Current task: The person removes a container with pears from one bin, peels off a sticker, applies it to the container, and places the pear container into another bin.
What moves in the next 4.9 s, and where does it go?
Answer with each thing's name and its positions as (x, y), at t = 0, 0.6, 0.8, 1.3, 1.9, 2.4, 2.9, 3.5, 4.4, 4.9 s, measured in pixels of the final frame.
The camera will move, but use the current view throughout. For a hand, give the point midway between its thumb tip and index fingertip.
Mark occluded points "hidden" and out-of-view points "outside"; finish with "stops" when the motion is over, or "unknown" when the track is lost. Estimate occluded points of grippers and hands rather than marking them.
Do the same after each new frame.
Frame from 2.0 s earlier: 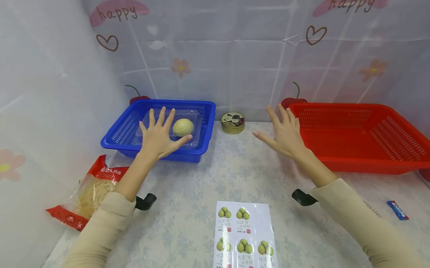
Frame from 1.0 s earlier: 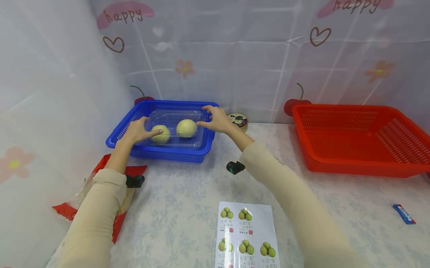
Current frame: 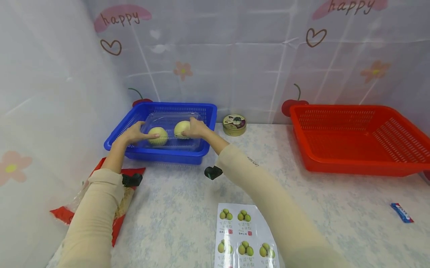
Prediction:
clear plastic container with two pears: (171, 130) (168, 127) (166, 124) (166, 119) (175, 110) (200, 109) (229, 117) (252, 139) (251, 163) (250, 161)
left hand: (153, 128) (149, 128) (147, 124) (144, 116) (151, 109) (170, 110) (199, 121) (219, 143) (224, 169) (222, 168)
right hand: (187, 125) (194, 125) (193, 121) (194, 116) (207, 108) (234, 108) (268, 117) (293, 139) (288, 164) (286, 163)

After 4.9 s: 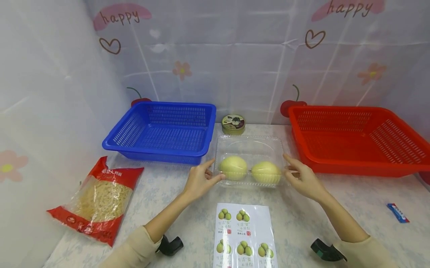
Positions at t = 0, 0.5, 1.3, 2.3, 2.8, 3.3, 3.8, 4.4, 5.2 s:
pear label sticker: (243, 223) (243, 223) (243, 223) (243, 223) (243, 223) (243, 223) (240, 217) (241, 215) (246, 212)
white sheet of pear stickers: (245, 237) (245, 237) (245, 237) (245, 237) (243, 231) (242, 231) (242, 232) (243, 231) (248, 228)
left hand: (222, 168) (225, 182) (239, 212) (237, 215) (241, 207) (243, 204) (242, 204) (241, 200) (242, 195)
right hand: (285, 164) (279, 178) (250, 216) (255, 208) (248, 201) (246, 205) (247, 208) (245, 205) (250, 204)

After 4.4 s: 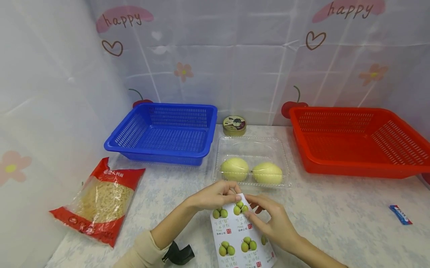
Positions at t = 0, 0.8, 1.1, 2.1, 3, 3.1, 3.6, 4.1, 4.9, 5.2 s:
pear label sticker: (242, 216) (247, 212) (250, 210) (250, 202) (255, 185) (255, 180) (252, 163) (251, 154) stops
white sheet of pear stickers: (244, 232) (249, 229) (251, 227) (243, 227) stops
left hand: (243, 200) (243, 196) (241, 201) (231, 201) (241, 182) (243, 173) (247, 158) (246, 149) stops
right hand: (246, 206) (251, 205) (254, 202) (260, 198) (264, 180) (264, 176) (262, 158) (260, 149) stops

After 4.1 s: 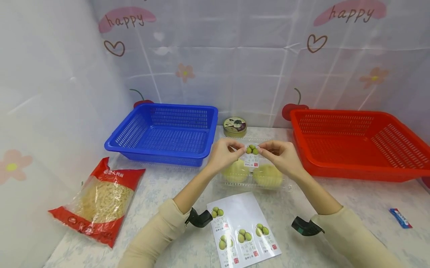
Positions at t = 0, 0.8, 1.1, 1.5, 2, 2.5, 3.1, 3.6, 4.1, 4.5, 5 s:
left hand: (247, 150) (248, 149) (248, 149) (249, 150) (251, 158) (250, 160) (249, 172) (232, 168) (225, 166) stops
right hand: (260, 150) (261, 148) (261, 149) (260, 151) (257, 156) (258, 160) (262, 168) (277, 171) (287, 173) stops

